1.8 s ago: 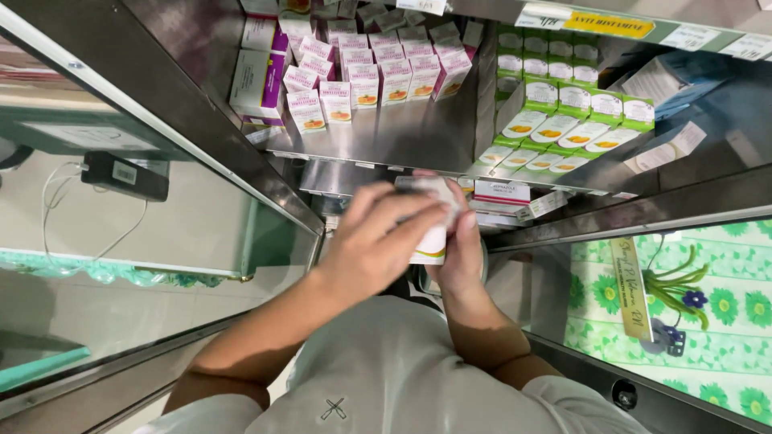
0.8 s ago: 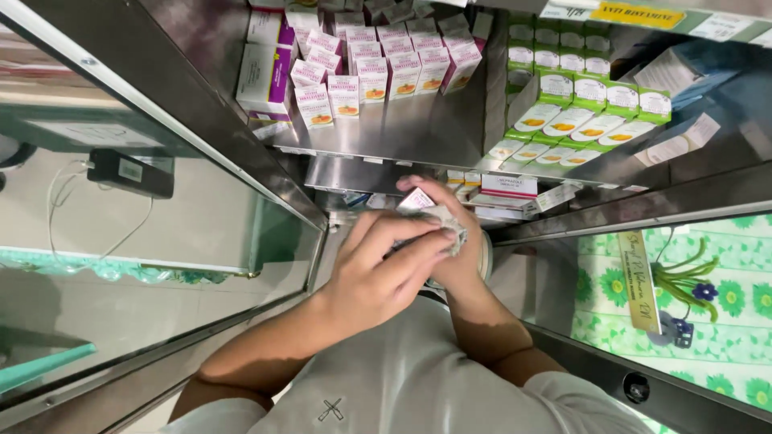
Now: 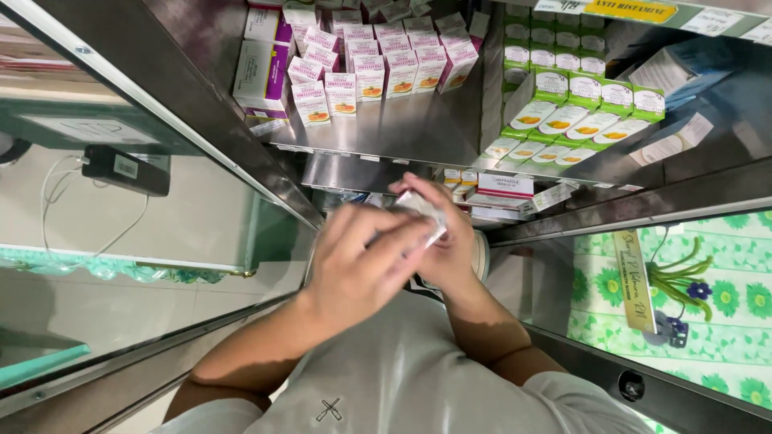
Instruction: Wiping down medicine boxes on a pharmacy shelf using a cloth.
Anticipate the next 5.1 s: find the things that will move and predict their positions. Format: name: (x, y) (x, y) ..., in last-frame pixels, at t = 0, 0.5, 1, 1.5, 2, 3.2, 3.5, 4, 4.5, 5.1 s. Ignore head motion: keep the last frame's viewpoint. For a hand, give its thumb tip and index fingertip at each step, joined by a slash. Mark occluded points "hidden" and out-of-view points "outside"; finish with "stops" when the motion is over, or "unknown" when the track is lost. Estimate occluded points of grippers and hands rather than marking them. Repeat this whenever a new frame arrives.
crumpled grey-white cloth: (422, 219) (410, 200) (445, 250) (444, 257) (430, 248) outside outside outside outside (299, 14)
pink and white paracetamol box: (420, 215) (423, 230) (435, 220) (431, 234) (440, 210) outside outside outside outside hidden
left hand: (420, 242)/(430, 224) (412, 226)/(421, 214) (444, 266)/(453, 259) (435, 265)/(446, 258) (428, 265)/(436, 255) outside outside outside outside outside
right hand: (380, 232)/(406, 178) (390, 226)/(403, 197) (481, 192)/(428, 197) (467, 196)/(410, 194) (471, 186)/(426, 180) outside outside outside outside outside

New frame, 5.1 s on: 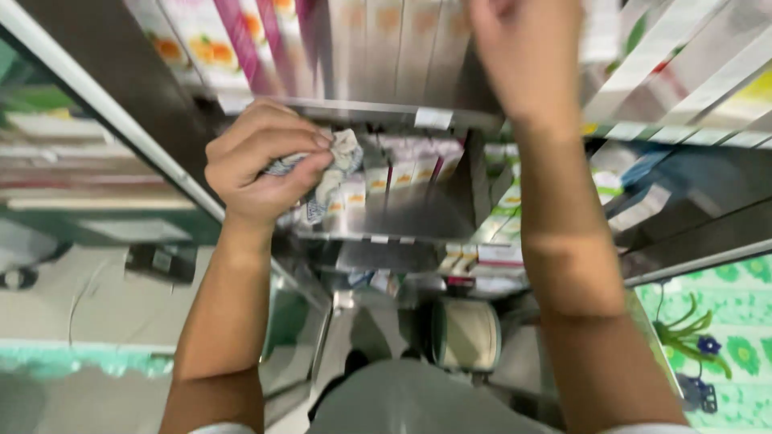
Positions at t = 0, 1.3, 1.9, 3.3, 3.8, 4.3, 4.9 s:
crumpled grey-white cloth: (328, 169) (389, 208) (376, 244) (463, 322) (444, 326) (441, 332) (421, 307)
pink and white paracetamol box: (426, 165) (417, 150) (430, 190) (449, 294) (443, 310) (452, 312) (444, 322)
pink and white paracetamol box: (402, 170) (394, 155) (388, 196) stops
pink and white paracetamol box: (376, 176) (369, 160) (361, 198) stops
left hand: (338, 152)/(321, 144) (390, 185)/(355, 162) (363, 222)/(343, 202) (458, 335)/(468, 333) (444, 348)/(454, 337) (437, 347)/(449, 342) (414, 326)/(432, 318)
right hand: outside/(494, 19) (396, 167)/(427, 141) (417, 204)/(437, 186) (479, 284)/(443, 252) (477, 298)/(437, 267) (498, 307)/(442, 268) (491, 323)/(445, 273)

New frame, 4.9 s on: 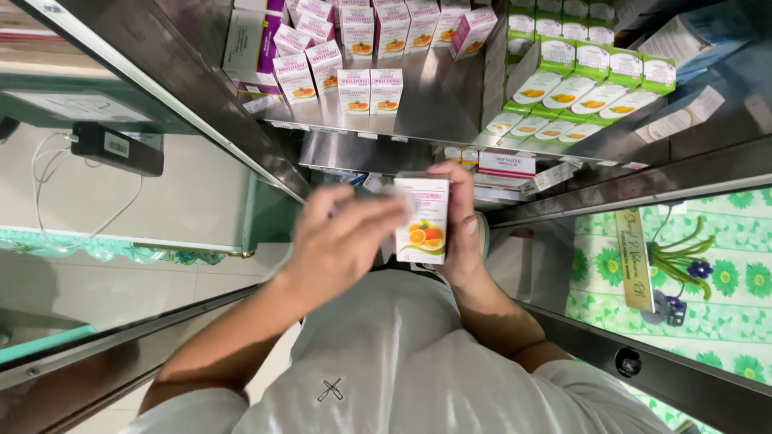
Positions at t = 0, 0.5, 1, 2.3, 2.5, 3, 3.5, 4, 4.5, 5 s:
crumpled grey-white cloth: (398, 203) (409, 204) (398, 207) (434, 186) (453, 242) (435, 235) (433, 226) (442, 250) (450, 252) (449, 229)
pink and white paracetamol box: (421, 219) (421, 221) (421, 219) (422, 232) (445, 210) (426, 214) (426, 216) (443, 219) (447, 210) (435, 202)
left hand: (389, 224)/(408, 215) (399, 222)/(418, 215) (398, 222)/(415, 214) (428, 211)/(446, 202) (445, 260)/(463, 254) (427, 248)/(442, 248) (426, 239)/(445, 239) (441, 275)/(448, 266) (448, 271)/(461, 262) (447, 256)/(461, 243)
right hand: (475, 225)/(432, 169) (481, 226)/(433, 174) (474, 227)/(436, 171) (471, 242)/(432, 178) (506, 224)/(457, 167) (485, 217)/(438, 167) (489, 220)/(437, 167) (522, 239)/(456, 146) (522, 224)/(461, 130) (497, 220)/(433, 156)

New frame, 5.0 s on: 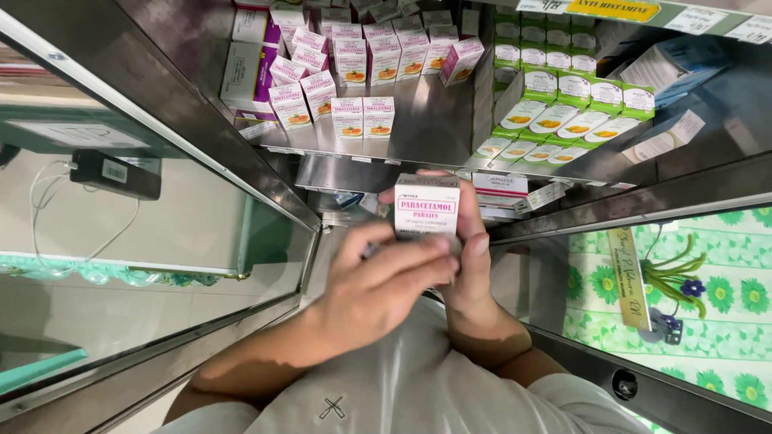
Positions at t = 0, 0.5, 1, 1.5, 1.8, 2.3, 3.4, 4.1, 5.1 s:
crumpled grey-white cloth: (442, 247) (431, 248) (422, 252) (436, 223) (428, 218) (435, 223) (415, 222) (413, 225) (411, 213)
pink and white paracetamol box: (427, 222) (418, 229) (428, 225) (425, 247) (410, 250) (416, 253) (413, 210) (410, 229) (421, 243)
left hand: (441, 273)/(453, 260) (425, 264)/(436, 254) (421, 273)/(422, 268) (431, 247)/(447, 238) (414, 238)/(436, 229) (429, 248)/(440, 225) (413, 231)/(421, 230) (416, 228)/(425, 217) (414, 239)/(428, 228)
right hand: (486, 238)/(424, 177) (470, 241)/(420, 181) (452, 227)/(430, 173) (447, 209)/(402, 198) (435, 220)/(412, 203) (436, 234)/(424, 212) (453, 198)/(405, 160) (447, 222)/(407, 187) (464, 217)/(410, 174)

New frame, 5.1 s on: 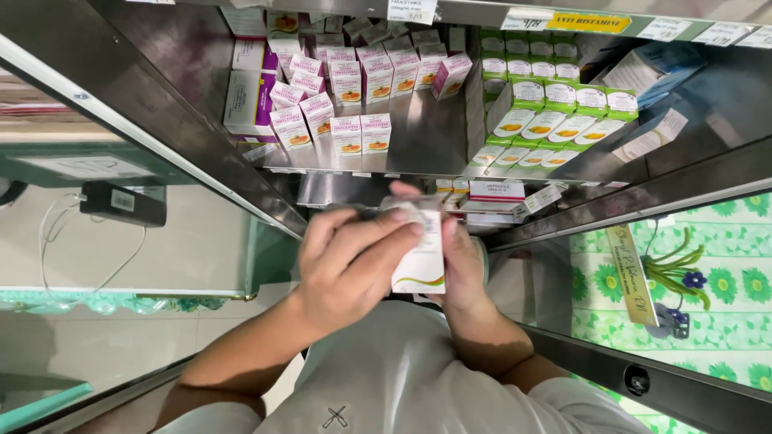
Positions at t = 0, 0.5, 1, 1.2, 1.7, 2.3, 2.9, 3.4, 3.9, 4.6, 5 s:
crumpled grey-white cloth: (405, 217) (425, 216) (427, 231) (428, 242) (421, 240) (439, 280) (420, 285) (405, 284) (392, 45) outside outside
pink and white paracetamol box: (419, 247) (419, 249) (419, 250) (438, 232) (427, 248) (419, 241) (423, 243) (430, 242) (571, 3) outside outside
left hand: (410, 242)/(423, 230) (421, 244)/(429, 227) (425, 254)/(431, 237) (426, 262)/(439, 247) (419, 263)/(428, 250) (441, 298)/(448, 284) (434, 292)/(436, 278) (426, 292)/(428, 278) (401, 65)/(411, 23) outside outside
right hand: (458, 219)/(404, 182) (443, 221)/(400, 188) (441, 235)/(404, 196) (478, 214)/(432, 175) (461, 232)/(417, 191) (418, 283)/(413, 220) (414, 280)/(423, 217) (416, 282)/(435, 210) (551, 43)/outside outside outside

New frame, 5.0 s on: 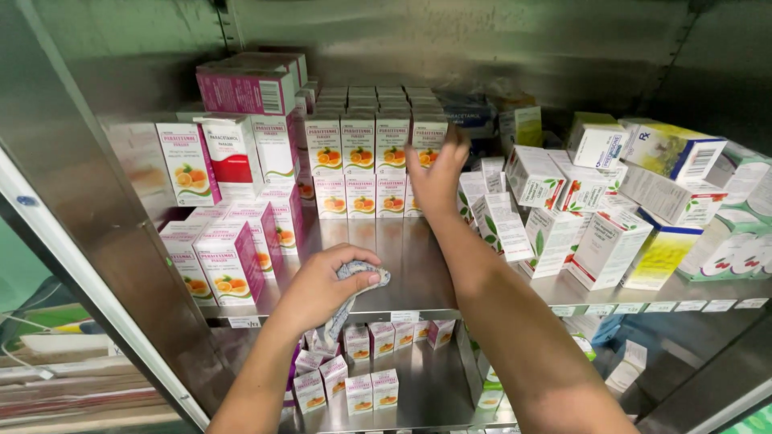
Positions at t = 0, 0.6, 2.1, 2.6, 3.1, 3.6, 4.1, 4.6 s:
crumpled grey-white cloth: (352, 289) (367, 296) (330, 413) (335, 392) (331, 395) outside outside outside
pink and white paracetamol box: (385, 389) (385, 389) (371, 360) (374, 354) (377, 359) outside outside outside
pink and white paracetamol box: (359, 394) (359, 394) (359, 394) (338, 347) (351, 370) stops
left hand: (376, 283)/(378, 267) (383, 303)/(386, 289) (337, 395)/(331, 385) (343, 374)/(336, 369) (339, 379)/(334, 374) outside outside outside
right hand: (405, 151)/(448, 125) (425, 167)/(445, 133) (370, 376)/(385, 347) (370, 370)/(378, 348) (379, 364)/(387, 348) (365, 406)/(342, 399) outside outside

